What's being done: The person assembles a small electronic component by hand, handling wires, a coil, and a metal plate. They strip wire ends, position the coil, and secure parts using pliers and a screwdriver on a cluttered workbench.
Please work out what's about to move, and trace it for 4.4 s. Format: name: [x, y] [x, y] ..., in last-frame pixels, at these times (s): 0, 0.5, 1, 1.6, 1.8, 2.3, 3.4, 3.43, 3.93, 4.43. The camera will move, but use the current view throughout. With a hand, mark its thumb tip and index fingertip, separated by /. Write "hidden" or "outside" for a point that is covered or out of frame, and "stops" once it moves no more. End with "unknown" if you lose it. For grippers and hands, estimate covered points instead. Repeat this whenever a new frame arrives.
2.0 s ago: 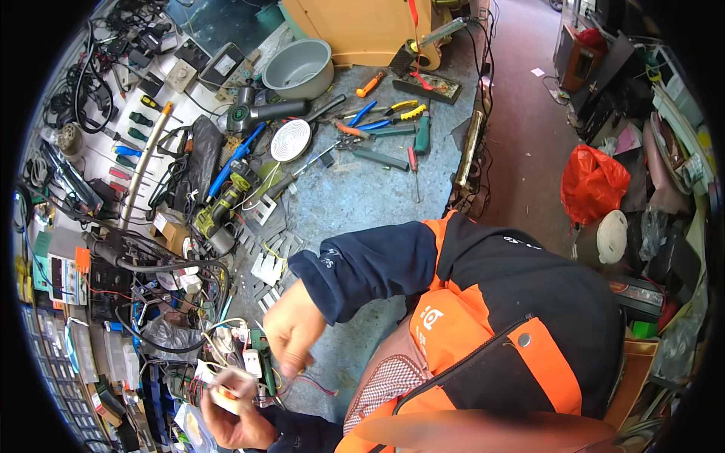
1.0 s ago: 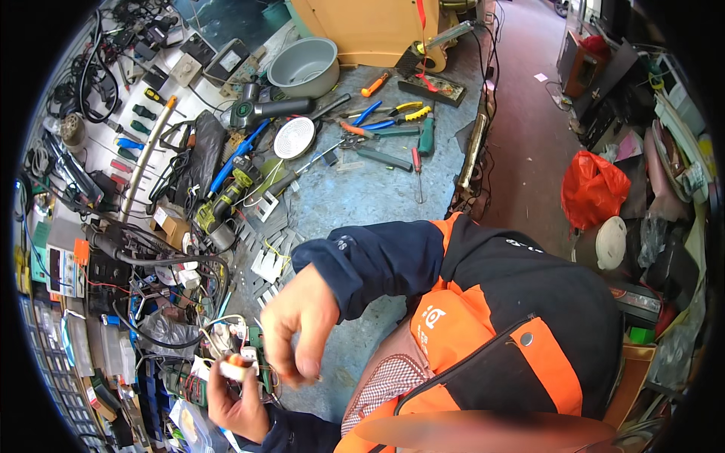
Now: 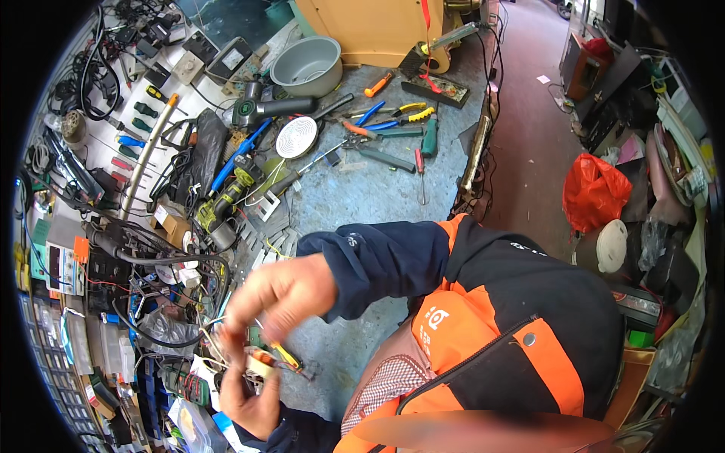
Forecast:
transformer bobbin with copper coil and leads: [259, 362] [279, 361] [278, 368] [262, 384] [238, 365] [256, 362] [287, 377] [273, 383] [241, 383] [234, 375]
bundle of copper wire: [228, 339] [213, 309] [211, 299] [240, 328] [284, 394] [247, 364] [246, 322] [265, 338] [292, 357] [298, 366]
left hand: [274, 373]/[239, 355] [292, 374]/[258, 351] [290, 383]/[256, 358] [270, 388]/[230, 370] [248, 369]/[217, 356] [269, 370]/[240, 350] [310, 385]/[262, 362] [295, 389]/[246, 369] [261, 386]/[218, 373] [249, 379]/[214, 368]
right hand: [264, 348]/[234, 354] [239, 323]/[217, 325] [237, 321]/[218, 321] [255, 350]/[253, 336] [305, 393]/[298, 400] [283, 371]/[262, 381] [257, 331]/[253, 333] [271, 345]/[270, 346] [276, 363]/[292, 358] [289, 374]/[298, 374]

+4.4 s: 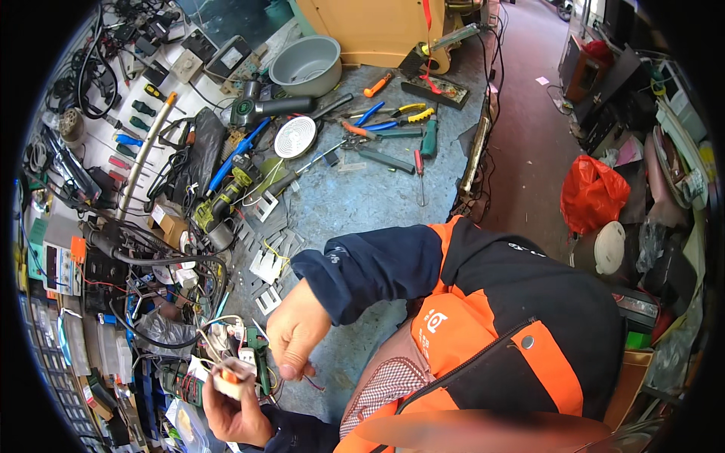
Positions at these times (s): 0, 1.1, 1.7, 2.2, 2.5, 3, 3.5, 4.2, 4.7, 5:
transformer bobbin with copper coil and leads: [232, 378] [283, 379] [277, 390] [266, 398] [275, 367] [283, 373] [288, 372] [233, 377] [235, 375] [277, 373]
bundle of copper wire: [297, 369] [216, 304] [231, 318] [237, 332] [228, 343] [220, 332] [229, 326] [291, 378] [295, 385] [239, 314]
left hand: [248, 382]/[212, 371] [285, 389]/[252, 365] [289, 402]/[253, 377] [277, 406]/[233, 382] [288, 379]/[258, 360] [292, 386]/[262, 365] [299, 386]/[269, 361] [245, 380]/[210, 368] [247, 377]/[214, 365] [296, 383]/[254, 361]
right hand: [288, 377]/[297, 377] [244, 330]/[228, 329] [245, 343]/[239, 330] [250, 356]/[252, 346] [263, 348]/[235, 361] [256, 357]/[226, 350] [247, 342]/[229, 340] [302, 392]/[297, 388] [315, 393]/[309, 397] [247, 329]/[241, 321]

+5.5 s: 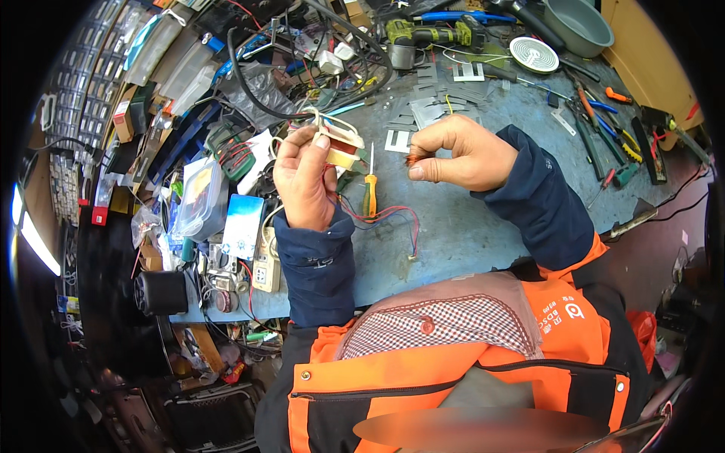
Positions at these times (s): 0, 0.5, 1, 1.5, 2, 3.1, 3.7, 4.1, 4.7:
transformer bobbin with copper coil and leads: [340, 149] [347, 145] [343, 138] [374, 151] [393, 155] [359, 142] [347, 156] [385, 159] [431, 183]
bundle of copper wire: [413, 157] [409, 154] [431, 134] [443, 124] [450, 103] [453, 97] [467, 85] [479, 95] [465, 118]
left hand: [314, 139]/[316, 128] [319, 134]/[339, 129] [356, 140]/[337, 119] [385, 151]/[375, 133] [401, 161]/[395, 142] [357, 138]/[348, 126] [342, 164]/[323, 138] [381, 157]/[376, 139] [440, 194]/[431, 177]
right hand: [412, 175]/[417, 170] [400, 166]/[409, 165] [421, 135]/[441, 150] [442, 119]/[450, 136] [463, 87]/[456, 100] [453, 80]/[446, 92] [464, 111]/[454, 88] [491, 89]/[464, 83] [470, 117]/[455, 118]

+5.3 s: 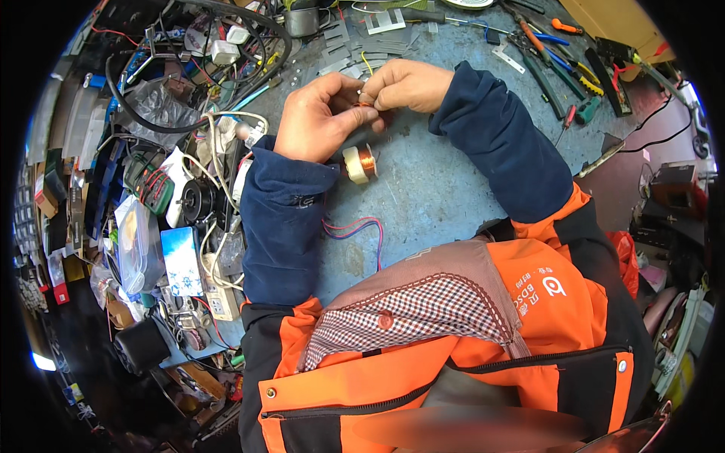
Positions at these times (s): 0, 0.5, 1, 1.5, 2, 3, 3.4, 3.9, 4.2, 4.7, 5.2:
transformer bobbin with copper coil and leads: [360, 163] [360, 163] [360, 163] [360, 163] [360, 163] [360, 163] [360, 163] [358, 169] [358, 168] [337, 168] [337, 171]
bundle of copper wire: [366, 101] [374, 107] [371, 99] [371, 104] [352, 83] [364, 108] stops
blue-handled wire cutters: [549, 45] [549, 45] [549, 45] [549, 45] [549, 45] [549, 45] [549, 45] [557, 58] [567, 70] [399, 35] [385, 135]
left hand: [369, 112]/[366, 93] [365, 110]/[363, 99] [366, 110]/[362, 98] [349, 101]/[346, 95] [333, 83]/[326, 84] [319, 83]/[320, 80] [357, 178]/[349, 126] [366, 181]/[359, 152] [365, 181]/[358, 153] [346, 182]/[336, 152] [345, 184]/[337, 156]
right hand: [377, 109]/[367, 123] [376, 109]/[370, 117] [374, 110]/[364, 111] [365, 101]/[351, 87] [363, 79]/[352, 55] [548, 38]/[548, 32] [553, 55]/[551, 46] [569, 57]/[575, 68] [568, 46]/[579, 61] [410, 14]/[391, 25] [413, 139]/[373, 115]

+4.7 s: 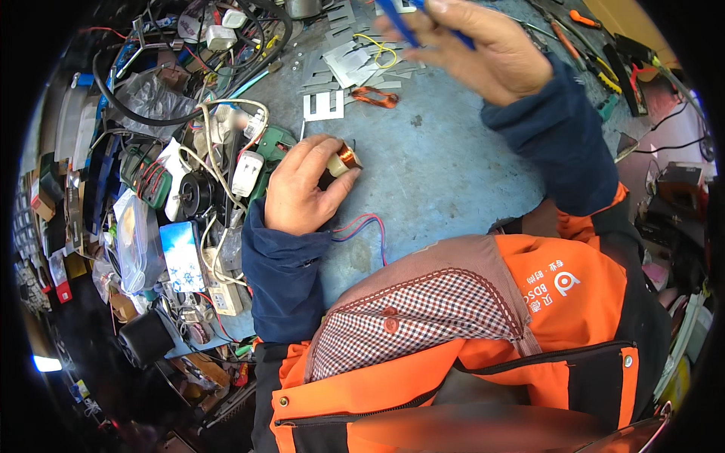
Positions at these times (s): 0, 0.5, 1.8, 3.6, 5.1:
bundle of copper wire: [374, 96] [374, 96] [371, 100] [388, 326] [241, 401]
blue-handled wire cutters: [417, 19] [396, 126] [445, 45] stops
left hand: [353, 174]/[342, 143] [352, 177]/[344, 147] [355, 178]/[343, 144] [380, 295]/[387, 313] [235, 400]/[244, 393]
right hand: outside/[405, 8] [425, 131]/[383, 104] [385, 104]/[385, 82] [418, 304]/[400, 313] [389, 276]/[385, 267]

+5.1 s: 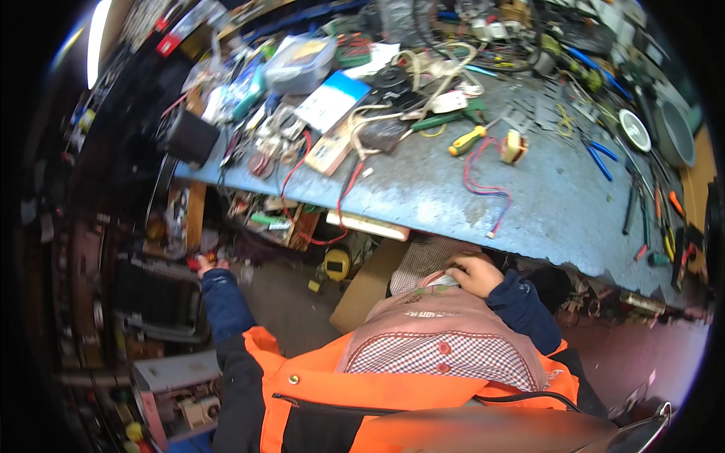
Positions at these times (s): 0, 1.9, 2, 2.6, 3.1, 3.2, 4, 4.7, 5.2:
transformer bobbin with copper coil and leads: [513, 147] [513, 147] [513, 147] [513, 147] [513, 147] [513, 147] [512, 153] [521, 158] [517, 169]
dark square metal plate: [383, 135] [386, 124] [385, 119] [590, 218] [586, 221] [583, 219] [580, 211] hidden hidden
left hand: [199, 254]/[210, 259] [365, 113]/[360, 109] [359, 107]/[355, 104] [555, 231]/[567, 196] [552, 237]/[564, 202] [551, 231]/[562, 205] [509, 170]/[520, 140] [523, 176]/[526, 150] [516, 153]/[520, 153]
right hand: [449, 272]/[447, 266] [554, 215]/[554, 210] [554, 215]/[554, 211] [613, 245]/[616, 241] [605, 248]/[606, 242] [601, 244]/[604, 234] [584, 198]/[588, 188] [536, 159]/[531, 153] [537, 165]/[537, 157]

